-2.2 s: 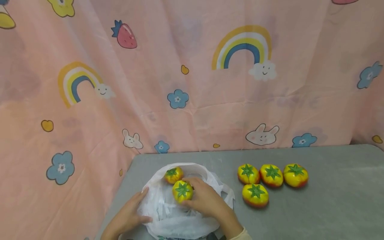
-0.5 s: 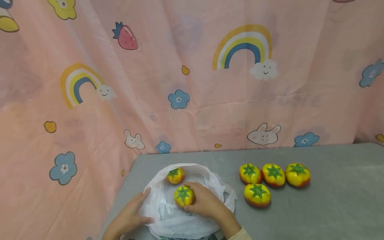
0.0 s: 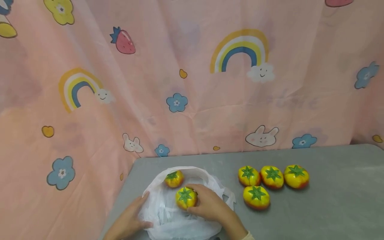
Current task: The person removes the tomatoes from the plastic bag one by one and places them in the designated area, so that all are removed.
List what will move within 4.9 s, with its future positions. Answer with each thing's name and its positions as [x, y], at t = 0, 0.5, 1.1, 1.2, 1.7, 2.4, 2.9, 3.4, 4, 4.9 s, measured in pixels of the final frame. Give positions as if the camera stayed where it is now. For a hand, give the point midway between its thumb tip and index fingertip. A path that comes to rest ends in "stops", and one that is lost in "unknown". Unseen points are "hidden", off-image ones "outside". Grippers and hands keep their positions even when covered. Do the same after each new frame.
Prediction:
yellow tomato with green top: [186, 199] [197, 200] [224, 206] [229, 207] [246, 203] [275, 197] [282, 196] [280, 200] stops
right hand: [192, 198] [201, 199] [229, 205] [232, 206] [251, 203] [280, 195] [288, 191] [286, 197] [286, 195] [216, 184]

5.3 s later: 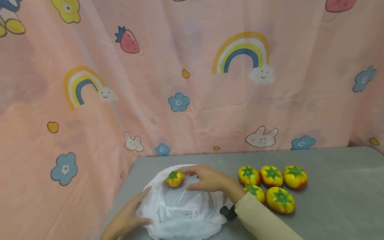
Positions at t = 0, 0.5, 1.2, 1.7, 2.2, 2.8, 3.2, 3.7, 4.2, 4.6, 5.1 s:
yellow tomato with green top: [175, 178] [175, 178] [171, 187] [170, 194] [169, 199] [173, 196] [187, 196] [208, 202] [218, 211] [220, 216] [226, 214]
right hand: [190, 180] [184, 178] [180, 187] [178, 190] [176, 192] [177, 196] [191, 194] [211, 200] [220, 208] [223, 213] [229, 211]

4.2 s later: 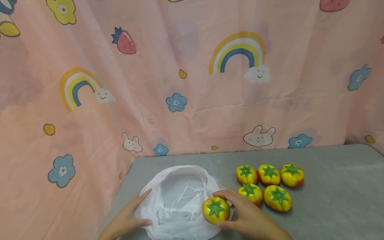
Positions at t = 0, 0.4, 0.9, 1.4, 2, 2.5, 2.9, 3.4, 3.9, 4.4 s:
yellow tomato with green top: [216, 210] [218, 215] [223, 213] [239, 205] [253, 195] [272, 187] [289, 185] [303, 187] [307, 196] [305, 197]
right hand: [218, 207] [221, 213] [226, 210] [242, 203] [257, 192] [276, 184] [293, 179] [306, 182] [310, 192] [309, 192]

